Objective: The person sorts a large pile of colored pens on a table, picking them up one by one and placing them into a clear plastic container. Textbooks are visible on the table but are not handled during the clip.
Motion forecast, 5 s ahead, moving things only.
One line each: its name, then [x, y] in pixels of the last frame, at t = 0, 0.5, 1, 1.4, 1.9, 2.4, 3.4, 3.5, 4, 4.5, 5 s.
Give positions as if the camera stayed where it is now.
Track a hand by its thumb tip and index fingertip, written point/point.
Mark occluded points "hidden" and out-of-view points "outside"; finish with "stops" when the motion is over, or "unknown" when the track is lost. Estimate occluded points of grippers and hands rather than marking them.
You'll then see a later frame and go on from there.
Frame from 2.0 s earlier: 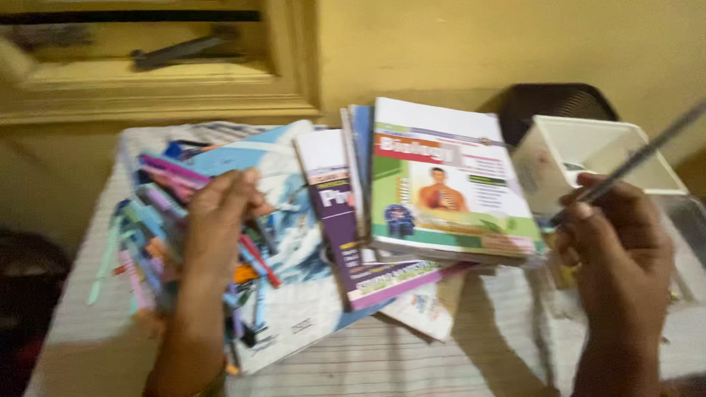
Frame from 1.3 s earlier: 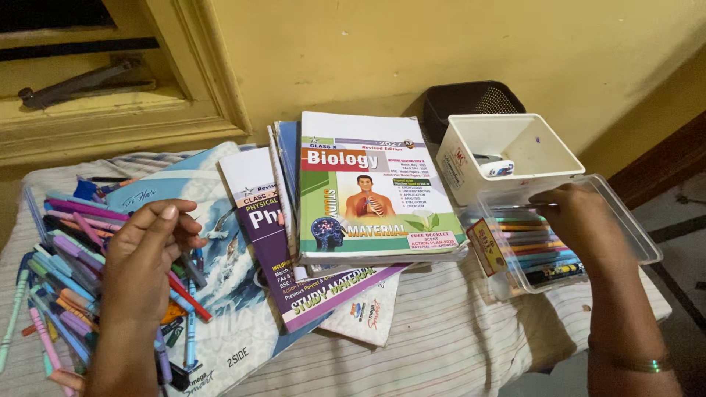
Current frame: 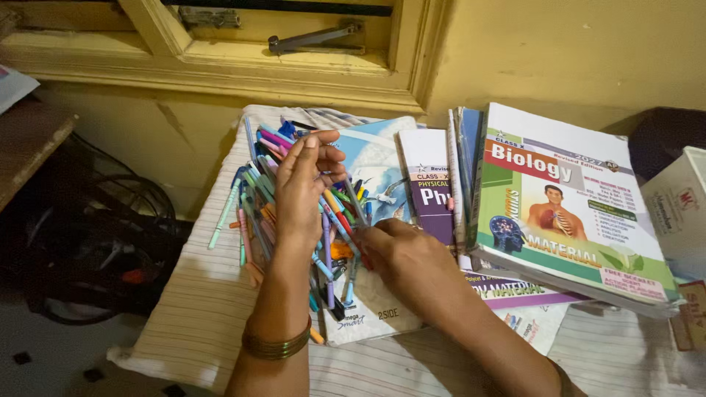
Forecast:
grey pen: [354, 203] [383, 191] [455, 220] [564, 243] outside hidden hidden hidden hidden hidden hidden
red pen with orange cap: [341, 217] [341, 217] [341, 217] [341, 217] [341, 217] [341, 217] [344, 211] [359, 201] [381, 185] [376, 184] [374, 187]
left hand: [311, 140]/[334, 138] [337, 149]/[349, 143] [412, 197]/[422, 189] [417, 215]/[436, 218] [398, 202]/[422, 176] [388, 187]/[404, 167] [235, 178]/[227, 157] [233, 179]/[227, 157] [238, 163]/[241, 143] [245, 149]/[241, 138] [245, 142]/[238, 134]
right hand: [370, 252]/[362, 236] [423, 235]/[413, 222] [504, 267]/[501, 246] [569, 280]/[566, 248] outside outside [365, 240]/[369, 224] [375, 237]/[378, 222] [396, 220]/[393, 200] [394, 222]/[393, 203] [392, 225]/[392, 206]

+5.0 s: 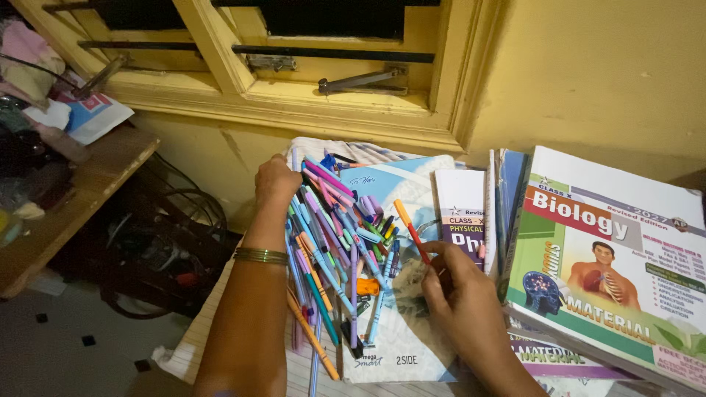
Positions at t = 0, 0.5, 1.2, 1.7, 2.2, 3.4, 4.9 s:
red pen with orange cap: [411, 232] [409, 235] [408, 230] [412, 234] outside outside outside
pale lavender-blue pen: [292, 162] [275, 158] [275, 150] [318, 171] [387, 200] [431, 296] outside
left hand: [293, 173]/[287, 165] [279, 165]/[271, 154] [295, 150]/[306, 141] [326, 187]/[339, 165] [378, 215]/[376, 160] [427, 308]/[438, 301] [365, 230]/[380, 211]
right hand: [428, 272]/[429, 252] [429, 271]/[430, 249] [428, 267]/[426, 245] [432, 264]/[428, 242] outside [593, 396]/[573, 334] outside

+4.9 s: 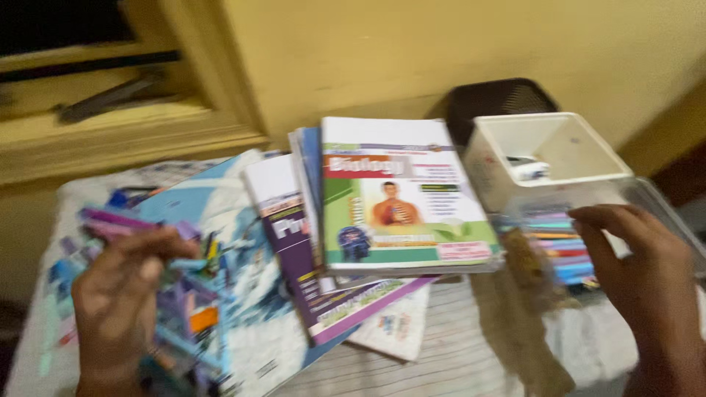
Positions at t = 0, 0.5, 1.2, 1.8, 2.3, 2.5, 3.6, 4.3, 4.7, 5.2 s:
blue pen with dark cap: hidden [168, 280] [176, 282] [424, 181] [619, 224] [577, 266] hidden hidden hidden hidden
orange pen: outside outside outside outside outside outside outside [143, 316] [133, 350] [418, 208]
light blue pen with peach cap: [157, 341] [157, 341] [157, 341] [157, 341] [157, 341] [157, 341] [157, 341] [157, 341] [136, 335] [380, 198]
left hand: [153, 266]/[167, 237] [10, 250]/[4, 232] [82, 238]/[68, 229] [97, 239]/[95, 228] [96, 236]/[91, 227] [93, 241]/[86, 233] [78, 238]/[54, 227] [78, 236]/[61, 224] [82, 239]/[64, 226] [88, 232]/[57, 208]
right hand: [581, 229]/[579, 214] [292, 285]/[280, 269] [220, 291]/[213, 271] [398, 221]/[387, 184] [623, 240]/[625, 216] [587, 269]/[582, 257] outside [204, 339]/[184, 305] [175, 357]/[175, 338] [406, 248]/[417, 232]

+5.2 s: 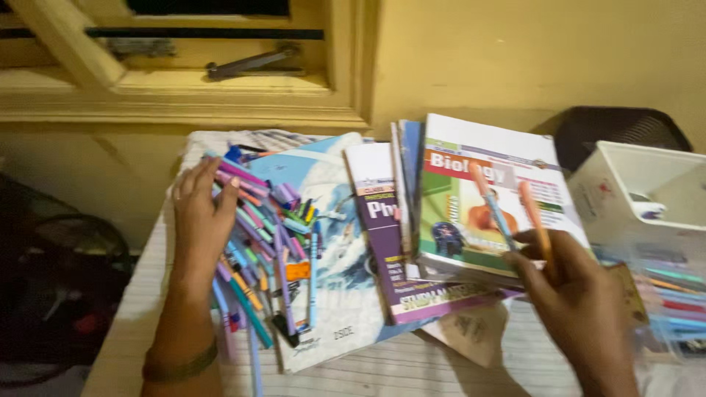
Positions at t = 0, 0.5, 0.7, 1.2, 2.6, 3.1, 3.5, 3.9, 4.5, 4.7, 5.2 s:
orange pen: [536, 224] [555, 216] [636, 226] [698, 309] outside outside hidden hidden hidden hidden hidden
light blue pen with peach cap: [494, 207] [493, 234] [484, 228] [488, 229] [481, 217] [555, 222] [695, 318] [661, 312] hidden hidden hidden
purple pen: [284, 281] [284, 281] [284, 281] [284, 281] [284, 281] [284, 281] [284, 281] [284, 281] [284, 281] [284, 281] [290, 236]
left hand: [236, 181]/[218, 157] [466, 249]/[460, 208] [512, 264]/[506, 222] [500, 262]/[497, 227] [485, 261]/[493, 235] [476, 260]/[481, 216] [472, 262]/[476, 226] [468, 263]/[474, 227] [471, 262]/[471, 229] [417, 249]/[419, 219] [295, 257]/[287, 240]
right hand: [512, 261]/[524, 248] [558, 248]/[554, 247] [641, 260]/[639, 239] outside [535, 250]/[528, 212] [579, 257]/[570, 229] [701, 323]/[687, 305] [680, 309]/[669, 298] [513, 260]/[512, 216] [448, 260]/[446, 214] [449, 257]/[446, 215]

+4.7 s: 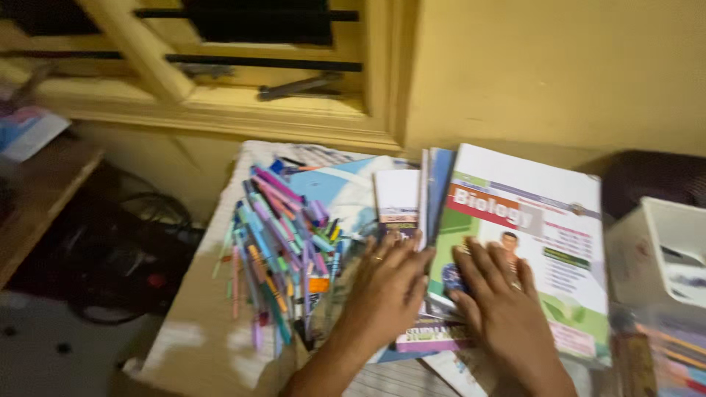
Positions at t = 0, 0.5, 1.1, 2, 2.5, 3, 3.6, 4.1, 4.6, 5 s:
purple pen: [304, 285] [305, 246] [352, 245] outside [669, 343] hidden hidden hidden hidden hidden
light blue pen: [333, 281] [333, 281] [333, 281] [333, 281] [333, 281] [333, 281] [334, 258] [408, 281] outside [694, 338]
left hand: [423, 279]/[429, 249] [306, 268]/[302, 250] [352, 266]/[334, 229] [526, 298]/[518, 259] [524, 300]/[519, 262] [447, 274]/[450, 254] [336, 293]/[335, 262] [409, 317]/[397, 268] [515, 351]/[514, 296] [499, 350]/[503, 297]
right hand: [455, 294]/[459, 247] [457, 291]/[460, 247] [454, 291]/[458, 249] outside [704, 378]/[695, 342] [594, 340]/[596, 320] [446, 307]/[448, 268] [451, 309]/[451, 271] outside outside/[692, 328]

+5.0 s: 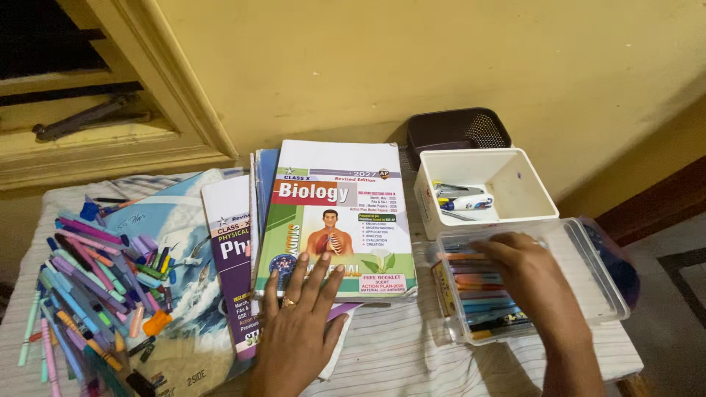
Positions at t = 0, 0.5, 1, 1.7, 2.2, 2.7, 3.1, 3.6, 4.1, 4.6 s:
purple pen with lilac cap: hidden hidden hidden hidden hidden hidden hidden hidden [90, 255] [58, 255]
left hand: [345, 319]/[336, 271] [347, 314]/[336, 266] [222, 292]/[199, 260] [109, 294]/[80, 271] [118, 291]/[91, 269] [117, 292]/[92, 268] [117, 288]/[90, 266] [91, 271]/[77, 262] [97, 256]/[67, 242] [70, 255]/[44, 238]
right hand: [494, 259]/[476, 243] [459, 268]/[453, 239] [278, 266]/[272, 222] [369, 217]/[327, 200] [365, 228]/[323, 205] [358, 241]/[331, 208] [330, 228]/[315, 199] [327, 211]/[308, 223] [333, 202]/[307, 204] [353, 191]/[312, 195]

